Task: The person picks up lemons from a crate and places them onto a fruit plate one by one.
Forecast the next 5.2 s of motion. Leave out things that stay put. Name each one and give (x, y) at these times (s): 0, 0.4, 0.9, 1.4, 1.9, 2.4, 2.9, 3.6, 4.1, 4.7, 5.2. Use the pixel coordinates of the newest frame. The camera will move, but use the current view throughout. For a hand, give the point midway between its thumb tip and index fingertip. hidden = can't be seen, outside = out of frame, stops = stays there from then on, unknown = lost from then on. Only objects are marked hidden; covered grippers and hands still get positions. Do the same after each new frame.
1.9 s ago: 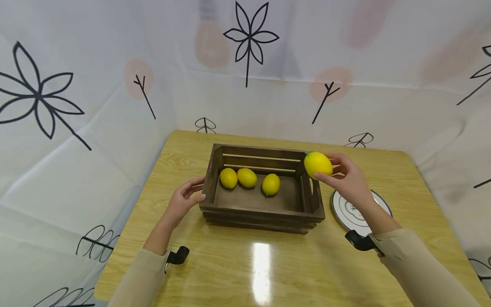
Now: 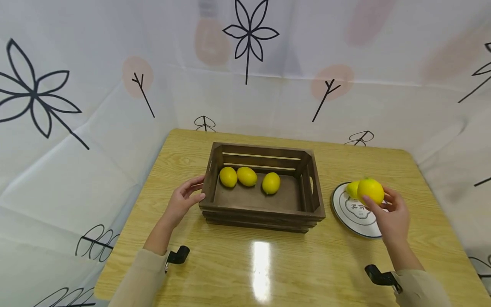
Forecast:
yellow lemon: (371, 192) (379, 199) (383, 204) (380, 203) (377, 202) (378, 201) (378, 200) (369, 198) stops
right hand: (383, 192) (390, 199) (395, 204) (393, 203) (392, 203) (392, 201) (394, 201) (394, 199) (389, 192) (382, 182) (376, 173)

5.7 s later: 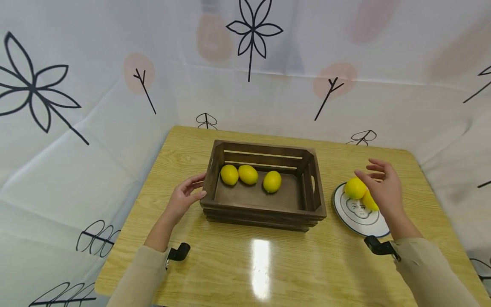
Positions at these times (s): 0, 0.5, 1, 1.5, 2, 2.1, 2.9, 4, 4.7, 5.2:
right hand: (372, 165) (368, 158) (359, 149) (350, 144) (342, 137) (341, 136) (326, 129) (295, 126) (275, 142) (270, 168)

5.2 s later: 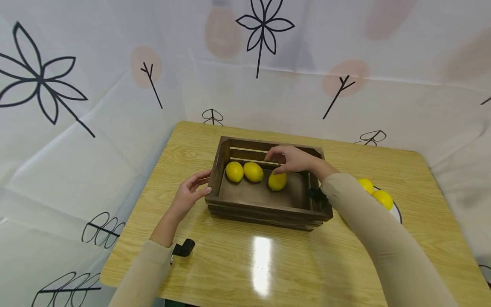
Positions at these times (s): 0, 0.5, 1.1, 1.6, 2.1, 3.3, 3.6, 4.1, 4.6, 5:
yellow lemon: (277, 180) (277, 180) (270, 186) (271, 186) (264, 176) (281, 146) (289, 142) (309, 138) (324, 139) (335, 142)
right hand: (276, 167) (279, 175) (275, 180) (275, 184) (271, 175) (293, 147) (302, 143) (322, 139) (338, 141) (351, 143)

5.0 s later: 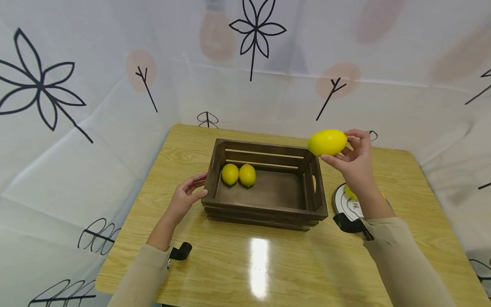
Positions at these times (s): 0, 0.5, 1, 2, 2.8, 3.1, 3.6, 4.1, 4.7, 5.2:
yellow lemon: (328, 143) (340, 146) (352, 151) (366, 171) (370, 190) (371, 198) (371, 206) (374, 214) (379, 219) (377, 218)
right hand: (343, 144) (356, 147) (367, 153) (381, 173) (385, 193) (386, 202) (387, 210) (388, 215) (393, 219) (394, 216)

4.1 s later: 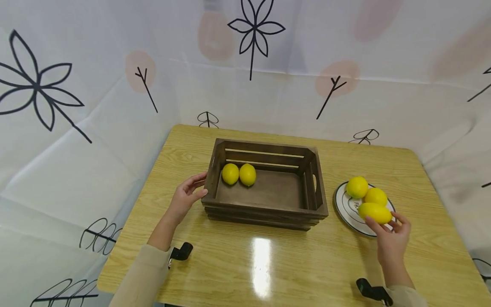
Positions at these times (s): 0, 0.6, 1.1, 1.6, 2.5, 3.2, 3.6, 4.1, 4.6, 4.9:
right hand: (390, 214) (394, 218) (395, 215) (399, 216) (401, 206) (397, 195) (395, 189) (392, 184) (388, 177) (387, 173)

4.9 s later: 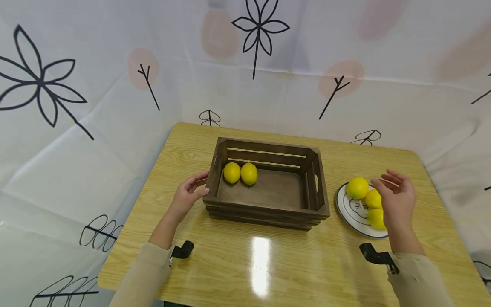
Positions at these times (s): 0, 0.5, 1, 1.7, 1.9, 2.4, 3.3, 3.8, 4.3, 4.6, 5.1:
right hand: (389, 174) (386, 168) (381, 161) (377, 150) (375, 146) (371, 137) (348, 124) (334, 121) (321, 122) (309, 122) (295, 125)

